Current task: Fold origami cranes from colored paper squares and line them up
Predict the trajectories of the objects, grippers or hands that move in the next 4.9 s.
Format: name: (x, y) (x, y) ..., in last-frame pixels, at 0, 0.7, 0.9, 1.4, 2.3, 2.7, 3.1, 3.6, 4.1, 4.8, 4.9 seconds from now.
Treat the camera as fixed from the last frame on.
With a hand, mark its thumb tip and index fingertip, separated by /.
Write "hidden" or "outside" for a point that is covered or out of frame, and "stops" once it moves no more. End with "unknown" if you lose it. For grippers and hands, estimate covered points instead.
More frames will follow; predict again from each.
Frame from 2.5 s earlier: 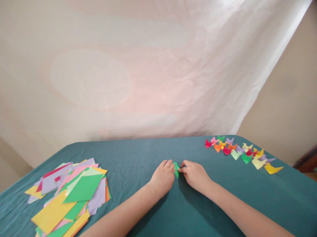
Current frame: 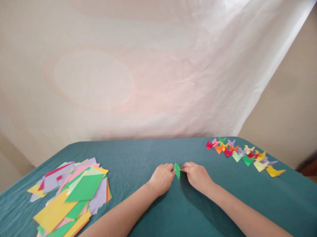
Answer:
left hand: (173, 176)/(175, 175) (172, 175)/(174, 175) (175, 173)/(176, 166) (174, 172)/(174, 158) (177, 167)/(176, 167) (178, 169)/(178, 168) (175, 170)/(178, 169) (173, 171)/(175, 172) (174, 174)/(176, 174) (176, 170)/(174, 172) (175, 169)/(174, 172)
right hand: (188, 171)/(180, 174) (179, 171)/(181, 170) (180, 171)/(181, 170) (180, 171)/(180, 169) (181, 169)/(180, 165) (182, 170)/(181, 171) (184, 172)/(182, 174) (182, 171)/(180, 175) (181, 173)/(181, 175) (181, 170)/(181, 174) (181, 170)/(181, 174)

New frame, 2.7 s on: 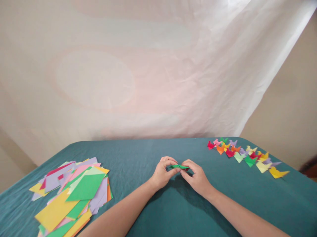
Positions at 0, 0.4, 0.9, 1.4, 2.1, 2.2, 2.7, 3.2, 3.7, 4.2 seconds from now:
left hand: (179, 169)/(179, 169) (176, 170)/(179, 170) (174, 172)/(176, 172) (175, 175)/(177, 175) (177, 171)/(175, 172) (176, 170)/(175, 172) (176, 170)/(173, 172) (176, 173)/(179, 171) (177, 177)/(179, 172) (176, 178)/(179, 172)

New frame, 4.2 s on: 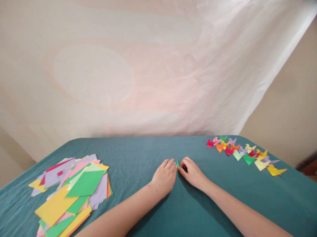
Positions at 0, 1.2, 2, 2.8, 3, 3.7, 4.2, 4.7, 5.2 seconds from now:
left hand: (175, 175)/(178, 169) (175, 174)/(178, 168) (173, 177)/(177, 169) (171, 176)/(176, 170) (172, 176)/(176, 169) (172, 175)/(176, 171) (171, 176)/(176, 171) (169, 173)/(174, 160) (171, 171)/(174, 163)

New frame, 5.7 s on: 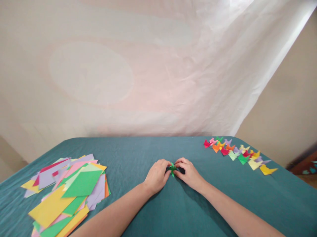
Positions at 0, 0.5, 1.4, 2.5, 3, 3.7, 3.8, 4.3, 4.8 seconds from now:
left hand: (170, 172)/(172, 168) (170, 173)/(172, 168) (170, 173)/(172, 168) (170, 173)/(173, 168) (171, 173)/(173, 168) (172, 172)/(174, 170) (172, 171)/(174, 170) (173, 172)/(173, 173) (174, 170)/(174, 175)

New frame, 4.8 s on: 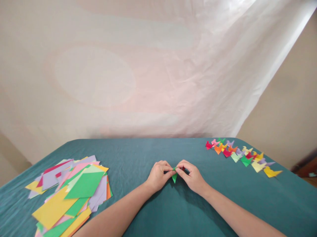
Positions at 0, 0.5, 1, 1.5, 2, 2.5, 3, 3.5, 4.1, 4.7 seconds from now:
left hand: (176, 172)/(176, 176) (175, 170)/(175, 175) (174, 169)/(173, 174) (172, 168)/(172, 172) (173, 169)/(172, 170) (174, 169)/(172, 172) (173, 167)/(172, 171) stops

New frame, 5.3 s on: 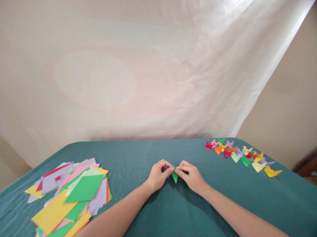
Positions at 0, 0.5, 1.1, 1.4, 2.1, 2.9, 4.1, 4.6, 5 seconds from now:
right hand: (176, 171)/(176, 176) (178, 170)/(178, 175) (178, 170)/(178, 175) (178, 170)/(177, 175) (179, 168)/(178, 173) (178, 171)/(177, 173) (178, 173)/(178, 175) (179, 168)/(177, 169) (180, 168)/(178, 169)

